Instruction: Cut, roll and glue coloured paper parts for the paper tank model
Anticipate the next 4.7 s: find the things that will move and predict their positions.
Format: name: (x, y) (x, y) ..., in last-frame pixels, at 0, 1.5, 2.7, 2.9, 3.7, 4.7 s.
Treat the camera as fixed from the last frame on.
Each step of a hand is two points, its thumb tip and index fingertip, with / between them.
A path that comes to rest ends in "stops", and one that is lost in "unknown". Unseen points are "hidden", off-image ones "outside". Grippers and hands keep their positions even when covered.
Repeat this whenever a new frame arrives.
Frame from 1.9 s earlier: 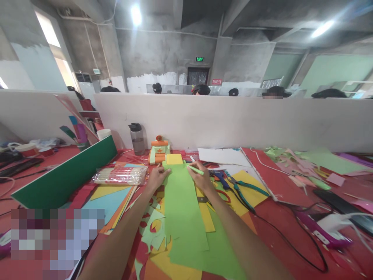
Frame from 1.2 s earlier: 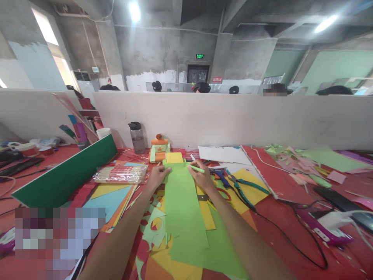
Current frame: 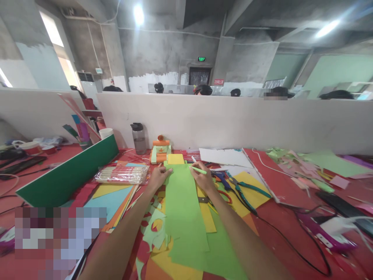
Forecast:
light green paper sheet: (184, 209) (201, 202) (180, 191) (180, 191) (179, 185) (179, 184)
light green pen: (198, 170) (202, 174) (189, 178) (188, 201) (188, 211) (186, 207)
left hand: (173, 170)/(166, 177) (170, 167)/(173, 174) (170, 214)/(164, 215) unknown
right hand: (191, 168)/(191, 168) (195, 180)/(200, 177) (173, 176)/(166, 177) (176, 200)/(174, 212) (179, 215)/(182, 217) (179, 209)/(180, 211)

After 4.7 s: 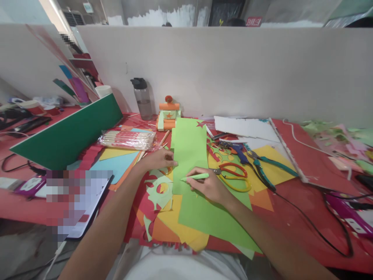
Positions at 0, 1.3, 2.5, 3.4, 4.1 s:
light green paper sheet: (190, 155) (190, 158) (192, 163) (192, 165) (193, 168)
right hand: (187, 179)/(188, 180) (189, 176)/(189, 178) (191, 173)/(191, 175) (189, 177)/(190, 179) (190, 173)/(190, 174)

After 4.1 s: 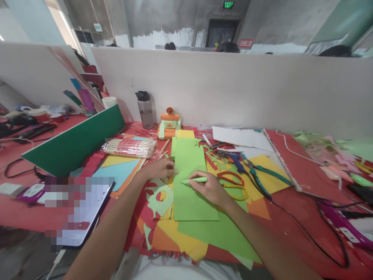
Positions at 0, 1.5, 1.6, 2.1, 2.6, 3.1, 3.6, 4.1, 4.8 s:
light green paper sheet: (192, 176) (191, 191) (191, 191) (191, 196) (192, 198) (193, 198) (191, 207) (191, 207) (194, 212)

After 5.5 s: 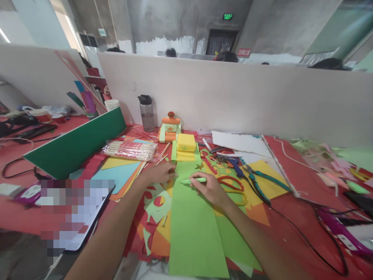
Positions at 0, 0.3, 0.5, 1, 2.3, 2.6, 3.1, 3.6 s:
light green pen: (195, 180) (195, 179) (194, 178) (195, 178) (198, 170) (198, 171) (198, 172) hidden
left hand: (178, 175)/(172, 177) (179, 173)/(170, 176) (179, 174)/(171, 176) (178, 173)/(170, 176) (188, 174)/(190, 167) (194, 172)/(196, 171) (190, 171)/(190, 176) (158, 147)/(159, 146)
right hand: (191, 179)/(189, 181) (191, 178)/(189, 180) (191, 177)/(190, 179) (192, 178)/(190, 179) (201, 171)/(197, 169) (198, 172)/(193, 169) (196, 172)/(192, 171) (214, 179)/(210, 173)

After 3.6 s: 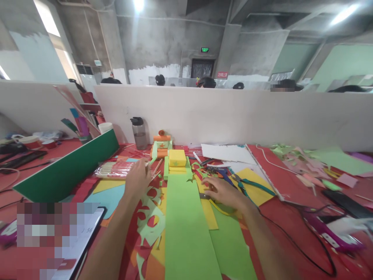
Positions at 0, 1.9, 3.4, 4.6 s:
light green paper sheet: (186, 222) (183, 157) (152, 157) (154, 156)
scissors with red and yellow handles: (218, 198) (223, 170) (194, 174) hidden
left hand: (150, 165)/(151, 164) (185, 189)/(193, 176) (171, 158)/(176, 171) (171, 158)/(175, 175)
right hand: (204, 191)/(201, 186) (211, 158)/(219, 160) (184, 171)/(185, 173) unknown

